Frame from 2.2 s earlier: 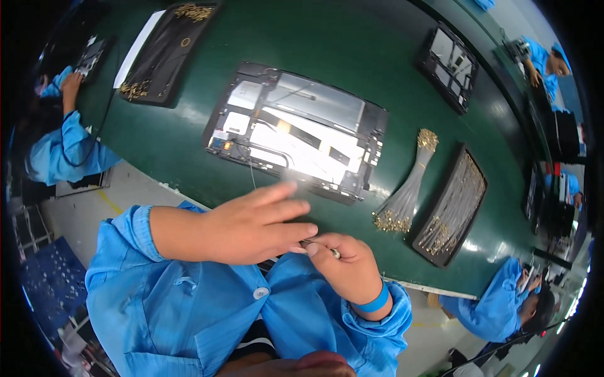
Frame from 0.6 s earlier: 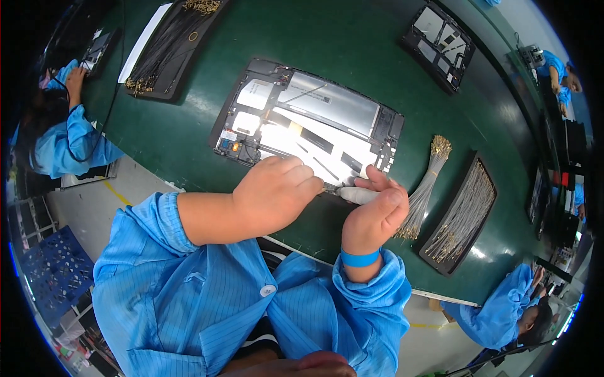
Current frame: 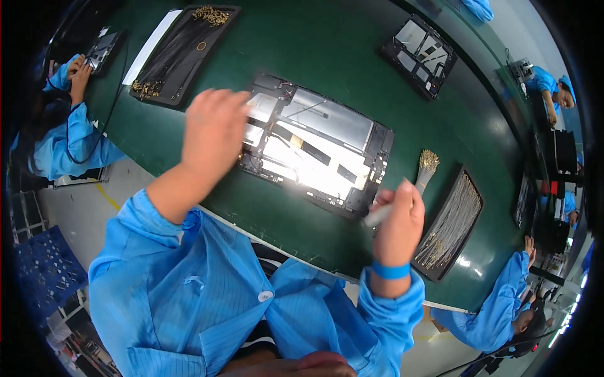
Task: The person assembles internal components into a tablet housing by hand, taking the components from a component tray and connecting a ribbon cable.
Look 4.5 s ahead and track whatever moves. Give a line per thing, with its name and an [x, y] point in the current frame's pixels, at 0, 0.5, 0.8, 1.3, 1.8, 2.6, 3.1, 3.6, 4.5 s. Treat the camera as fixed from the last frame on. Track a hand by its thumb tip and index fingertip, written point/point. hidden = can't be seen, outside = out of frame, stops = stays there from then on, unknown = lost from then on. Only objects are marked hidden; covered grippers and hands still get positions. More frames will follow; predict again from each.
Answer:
black tablet housing: [314, 146] [315, 102] [303, 1] outside outside outside outside hidden hidden
black tablet housing: [422, 57] [422, 57] [422, 57] [406, 40] [393, 30] [314, 134] stops
white pen-shaped pressing tool: [377, 216] [378, 227] [368, 80] [402, 82] [385, 79] [328, 139] [275, 198] [298, 230] [289, 161]
left hand: [252, 120]/[251, 108] [233, 79]/[231, 70] [255, 94]/[253, 84] [256, 99]/[257, 89] [259, 104]/[258, 91] [234, 59]/[229, 49] [242, 124]/[247, 107] [262, 195]/[268, 185] [258, 167]/[268, 159]
right hand: [400, 184]/[392, 179] [389, 173]/[376, 183] [374, 33]/[366, 47] [418, 60]/[402, 65] [399, 53]/[386, 58] [235, 230]/[239, 222] [260, 159]/[254, 158] [294, 187]/[286, 185] [302, 150]/[306, 141]

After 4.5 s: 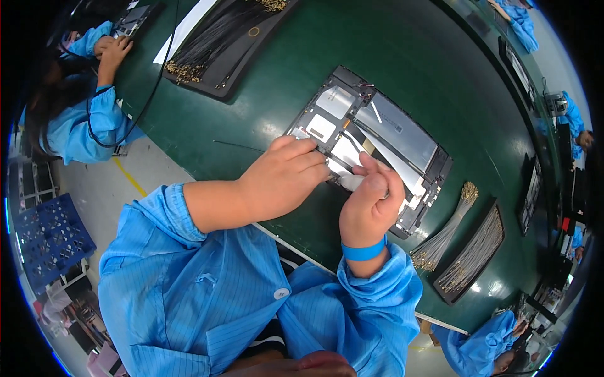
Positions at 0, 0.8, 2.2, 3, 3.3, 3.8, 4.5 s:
white pen-shaped pressing tool: [351, 182] [369, 169] hidden [364, 280] [406, 244] [404, 220] hidden
thin black cable: [241, 146] [276, 146] hidden hidden hidden hidden hidden
thin gray cable: hidden hidden [419, 264] [320, 199] hidden hidden hidden
left hand: [311, 179]/[324, 172] [273, 133]/[278, 140] [296, 155]/[298, 172] [331, 267]/[348, 262] [358, 206]/[369, 201] [359, 205]/[365, 200] [355, 206]/[364, 200]
right hand: [368, 174]/[370, 163] [408, 147]/[394, 138] [414, 270]/[416, 271] [352, 277]/[350, 278] [444, 221]/[434, 208] [434, 223]/[430, 207] [381, 205]/[387, 202]

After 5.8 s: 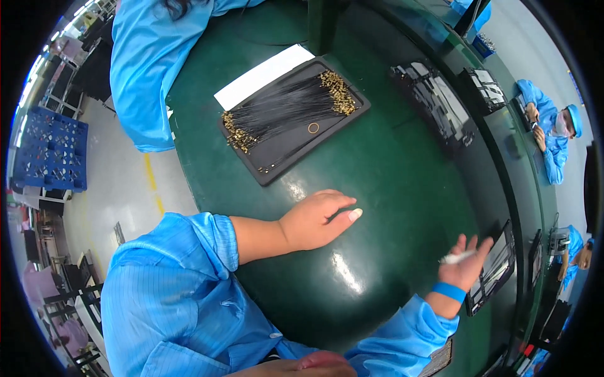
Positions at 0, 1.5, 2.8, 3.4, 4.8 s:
black tablet housing: [493, 267] [444, 262] [353, 303] stops
white pen-shaped pressing tool: [457, 256] [383, 300] [278, 334] [287, 330] [289, 346]
left hand: [352, 216]/[352, 203] [376, 246]/[374, 237] [291, 111]/[284, 113] [276, 124]/[274, 123] [280, 320]/[291, 315]
right hand: [490, 241]/[483, 241] [434, 287]/[407, 276] [273, 306]/[264, 298] [288, 302]/[277, 295] [305, 323]/[294, 314]

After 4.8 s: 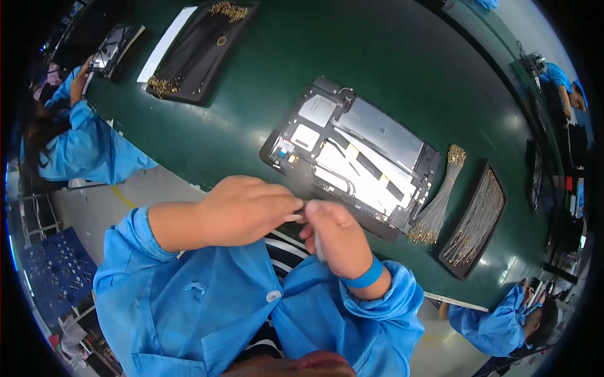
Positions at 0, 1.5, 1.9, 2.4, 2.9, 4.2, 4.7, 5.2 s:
white pen-shaped pressing tool: [319, 247] [335, 186] [341, 180] [357, 171] [358, 173] hidden [457, 211] [448, 232]
bundle of gray gold-tipped cables: [442, 196] [442, 196] [442, 196] [442, 196] [442, 196] [442, 196] [435, 207] [419, 208]
thin black cable: hidden [233, 172] [253, 167] [276, 161] [276, 165] hidden hidden hidden
left hand: [287, 216]/[293, 201] [309, 189]/[315, 180] [303, 189]/[305, 181] [267, 146]/[269, 161] [267, 167]/[273, 164] [277, 166]/[278, 184] [373, 214]/[371, 195] [433, 241]/[437, 216]
right hand: [315, 202]/[303, 208] [346, 173]/[341, 169] [349, 158]/[349, 156] [393, 145]/[373, 145] [391, 146]/[376, 143] [471, 229]/[472, 232] [450, 196]/[452, 184] [436, 216]/[425, 201]

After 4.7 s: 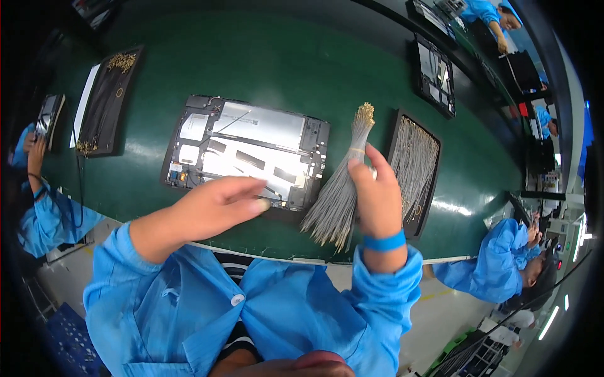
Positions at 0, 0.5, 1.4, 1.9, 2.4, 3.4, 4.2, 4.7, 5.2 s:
white pen-shaped pressing tool: [372, 173] [365, 198] [349, 249] [343, 248] [331, 248] hidden hidden hidden hidden
bundle of gray gold-tipped cables: [345, 177] [320, 184] [326, 193] [336, 195] [337, 189] [234, 217] [372, 189] [406, 176] [413, 179]
left hand: [260, 205]/[265, 186] [340, 214]/[344, 187] [342, 219]/[350, 210] [340, 218]/[340, 223] [325, 225]/[325, 222] [237, 237]/[238, 238] [389, 196]/[382, 192] [419, 179]/[401, 173] [387, 162]/[368, 155]
right hand: [354, 161]/[360, 148] [338, 188]/[331, 175] [334, 199]/[326, 191] [338, 192]/[325, 188] [336, 201]/[319, 195] [258, 122]/[253, 121] [409, 207]/[409, 203] [422, 212]/[420, 209] [397, 218]/[397, 220]

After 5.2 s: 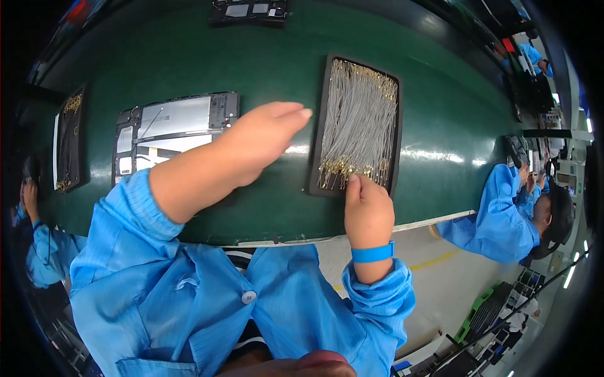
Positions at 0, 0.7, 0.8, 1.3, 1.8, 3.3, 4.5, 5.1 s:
black tablet housing: [175, 137] [175, 137] [175, 137] [175, 137] [175, 137] [175, 137] [228, 108] outside
black tablet housing: [248, 10] [248, 10] [248, 10] [248, 10] [248, 10] [248, 10] [248, 10] [147, 37]
white pen-shaped pressing tool: hidden hidden hidden [230, 210] [216, 188] [213, 187] [261, 186] hidden
thin gray cable: hidden [372, 175] [339, 188] [194, 243] [138, 205] [137, 204] hidden hidden
left hand: [307, 114]/[298, 113] [200, 216]/[203, 182] [195, 230]/[195, 201] [188, 208]/[188, 195] [190, 202]/[191, 189] [188, 203]/[191, 189] [119, 99]/[132, 98] [116, 39]/[127, 39]
right hand: [353, 179]/[357, 181] [354, 203]/[357, 199] [285, 220]/[290, 214] [239, 166]/[236, 158] [235, 183]/[241, 159] [227, 176]/[234, 158] [257, 113]/[251, 128] [240, 169]/[249, 156]

